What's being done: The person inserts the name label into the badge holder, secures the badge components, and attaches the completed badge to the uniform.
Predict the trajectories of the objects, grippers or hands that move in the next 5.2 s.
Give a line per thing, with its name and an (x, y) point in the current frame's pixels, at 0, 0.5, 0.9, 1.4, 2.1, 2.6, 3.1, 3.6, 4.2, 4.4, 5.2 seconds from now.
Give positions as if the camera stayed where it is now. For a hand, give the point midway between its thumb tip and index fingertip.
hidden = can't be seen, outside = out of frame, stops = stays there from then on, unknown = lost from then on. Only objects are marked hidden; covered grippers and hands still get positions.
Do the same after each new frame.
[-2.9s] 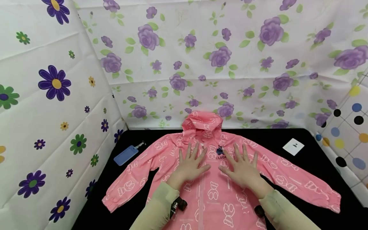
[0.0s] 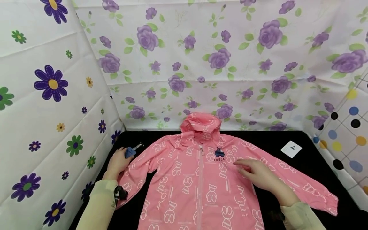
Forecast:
blue badge holder: (128, 153) (128, 154) (129, 154) (128, 154) (125, 152) (126, 147) (143, 152) (180, 156) (205, 157) (210, 160) (212, 166)
metal badge clip with clear strap: (139, 146) (138, 146) (138, 146) (139, 148) (139, 146) (139, 137) (149, 135) (190, 138) (217, 139) (222, 144) (226, 156)
left hand: (129, 151) (130, 152) (131, 156) (128, 154) (128, 151) (128, 145) (143, 145) (179, 147) (204, 148) (209, 150) (212, 160)
right hand: (231, 165) (232, 164) (230, 163) (231, 164) (234, 164) (241, 160) (251, 155) (241, 154) (227, 150) (225, 150) (223, 153)

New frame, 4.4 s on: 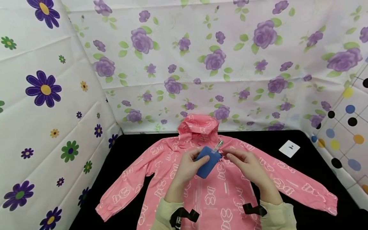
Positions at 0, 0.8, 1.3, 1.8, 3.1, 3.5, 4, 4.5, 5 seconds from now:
blue badge holder: (207, 162) (209, 168) (208, 168) (217, 166) (214, 158) (213, 158) stops
metal badge clip with clear strap: (219, 145) (223, 157) (224, 158) (226, 156) (228, 153) (225, 154) (221, 155) stops
left hand: (206, 152) (210, 162) (209, 163) (203, 152) (210, 152) (212, 152) (212, 153) stops
right hand: (222, 151) (220, 155) (222, 155) (225, 152) (229, 149) (225, 151) (223, 152) stops

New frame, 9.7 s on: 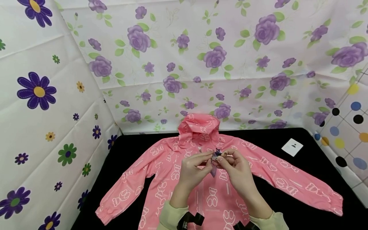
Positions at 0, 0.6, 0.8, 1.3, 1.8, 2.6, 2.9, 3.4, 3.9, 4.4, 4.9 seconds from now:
blue badge holder: (213, 168) (212, 168) (213, 168) (213, 168) (214, 168) (212, 159) (217, 158) (219, 157) (221, 154) (221, 153) (220, 150)
metal badge clip with clear strap: (215, 158) (214, 158) (214, 158) (215, 158) (215, 158) (219, 157) (223, 154) (225, 152) (228, 150) stops
left hand: (208, 156) (207, 157) (207, 157) (208, 156) (208, 156) (206, 153) (204, 151) (206, 149) (211, 151) stops
right hand: (217, 156) (216, 157) (216, 156) (216, 157) (216, 157) (220, 157) (225, 154) (228, 150) stops

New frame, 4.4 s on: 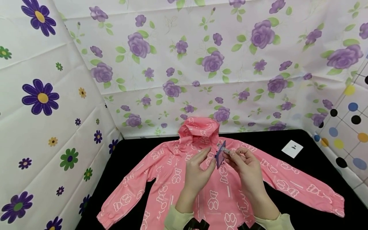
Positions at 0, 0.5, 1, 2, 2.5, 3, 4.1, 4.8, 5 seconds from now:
blue badge holder: (220, 155) (220, 152) (220, 152) (220, 151) (219, 153) (215, 152) (209, 149) (203, 149) (204, 151)
metal badge clip with clear strap: (227, 151) (226, 151) (225, 151) (228, 150) (227, 151) (222, 154) (220, 157) (227, 151) (228, 160)
left hand: (209, 153) (211, 154) (211, 153) (215, 156) (216, 156) (208, 153) (203, 151) (198, 150) (199, 152)
right hand: (229, 151) (227, 152) (227, 153) (231, 150) (231, 151) (225, 155) (219, 159) (226, 152) (225, 156)

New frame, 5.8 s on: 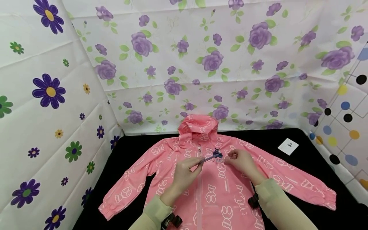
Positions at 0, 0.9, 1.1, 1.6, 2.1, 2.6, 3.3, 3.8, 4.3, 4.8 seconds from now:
blue badge holder: (206, 160) (208, 157) (207, 156) (209, 157) (212, 158) (214, 157) (215, 157) (213, 163) stops
left hand: (201, 160) (202, 158) (202, 156) (204, 155) (206, 157) (206, 158) (197, 151) (202, 160) stops

